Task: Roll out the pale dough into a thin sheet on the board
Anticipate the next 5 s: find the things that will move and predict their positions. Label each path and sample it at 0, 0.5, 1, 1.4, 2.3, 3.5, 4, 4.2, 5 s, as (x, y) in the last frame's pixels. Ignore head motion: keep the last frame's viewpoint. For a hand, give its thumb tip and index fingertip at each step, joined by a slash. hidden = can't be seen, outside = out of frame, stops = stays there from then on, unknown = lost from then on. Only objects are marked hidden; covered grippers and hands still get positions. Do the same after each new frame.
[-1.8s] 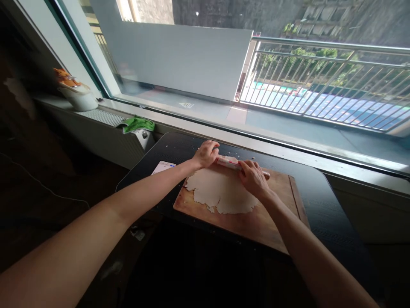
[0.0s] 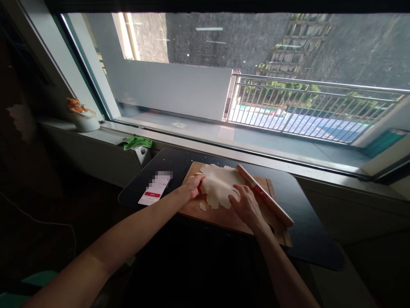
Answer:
wooden rolling pin with red label: (262, 192) (262, 192) (262, 192) (261, 192) (218, 189) (218, 187) (220, 182) (218, 185) (222, 180)
pale dough sheet: (220, 185) (221, 182) (215, 186) (216, 193) (215, 196) stops
left hand: (207, 175)/(208, 176) (209, 179)/(205, 177) (195, 186)/(192, 179) (195, 189)/(195, 182) (210, 171)/(208, 165) (211, 175)/(210, 166) (210, 166)/(210, 160) (210, 172)/(209, 167) (213, 174)/(213, 166)
right hand: (230, 194)/(231, 186) (208, 196)/(212, 182) (209, 210)/(209, 206) (252, 198)/(247, 192) (230, 178)/(228, 180) (225, 178)/(224, 171) (225, 172)/(227, 166) (224, 177)/(225, 172) (232, 173)/(232, 168)

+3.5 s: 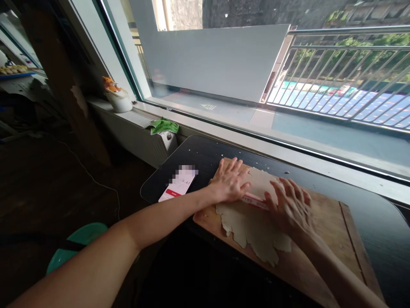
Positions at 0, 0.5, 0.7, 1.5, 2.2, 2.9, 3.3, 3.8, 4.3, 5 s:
wooden rolling pin with red label: (258, 202) (260, 194) (258, 200) (264, 192) (260, 202) (261, 185) (262, 189) (261, 189) (259, 184) (258, 181)
left hand: (249, 183)/(247, 169) (248, 170)/(248, 161) (247, 178)/(246, 170) (251, 181)/(251, 168) (244, 183)/(247, 174) (247, 163)/(245, 155) (244, 171)/(243, 163) (249, 176)/(251, 174) (249, 171)/(248, 166) (249, 165)/(248, 160)
right hand: (269, 192)/(268, 180) (270, 181)/(272, 172) (268, 189)/(269, 181) (280, 184)/(280, 176) (280, 197)/(274, 186) (283, 176)/(283, 169) (287, 185)/(282, 176) (268, 178)/(268, 172) (266, 176)/(264, 174) (267, 172)/(266, 167)

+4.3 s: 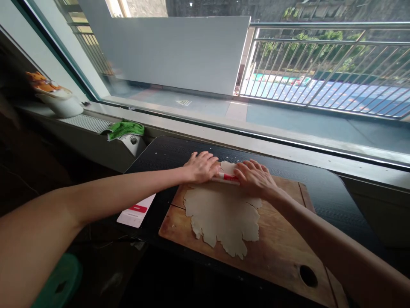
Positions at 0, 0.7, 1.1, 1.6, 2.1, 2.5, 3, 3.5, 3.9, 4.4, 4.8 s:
wooden rolling pin with red label: (229, 177) (229, 174) (233, 169) (232, 167) (231, 168) (232, 168) (232, 166) (232, 165) (231, 168) (229, 172) (227, 181)
left hand: (218, 165)/(219, 160) (218, 159)/(218, 153) (220, 168)/(223, 163) (226, 155)/(222, 148) (225, 152)/(221, 151) (224, 154)/(222, 152) (226, 150)/(223, 145) (224, 147)/(221, 144) (222, 153)/(219, 151) (219, 160)/(218, 153) (209, 173)/(212, 162)
right hand: (235, 168)/(235, 166) (235, 164)/(236, 158) (239, 154)/(242, 150) (242, 152)/(243, 153) (243, 150)/(245, 153) (240, 156)/(241, 156) (241, 153)/(244, 151) (242, 150)/(245, 147) (237, 160)/(239, 155) (234, 169)/(237, 160) (231, 188)/(236, 174)

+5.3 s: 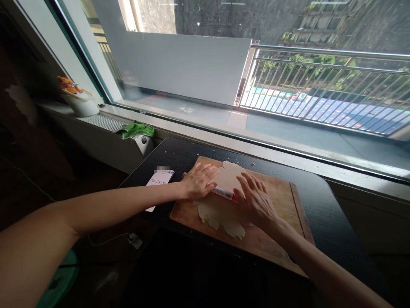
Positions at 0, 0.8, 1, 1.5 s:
wooden rolling pin with red label: (225, 194) (228, 194) (230, 185) (299, 204)
left hand: (214, 183)/(218, 174) (215, 168)/(215, 167) (208, 153)/(210, 156) (222, 166)/(209, 162)
right hand: (236, 190)/(236, 181) (242, 186)/(239, 185) (250, 201)/(248, 201) (297, 214)/(300, 207)

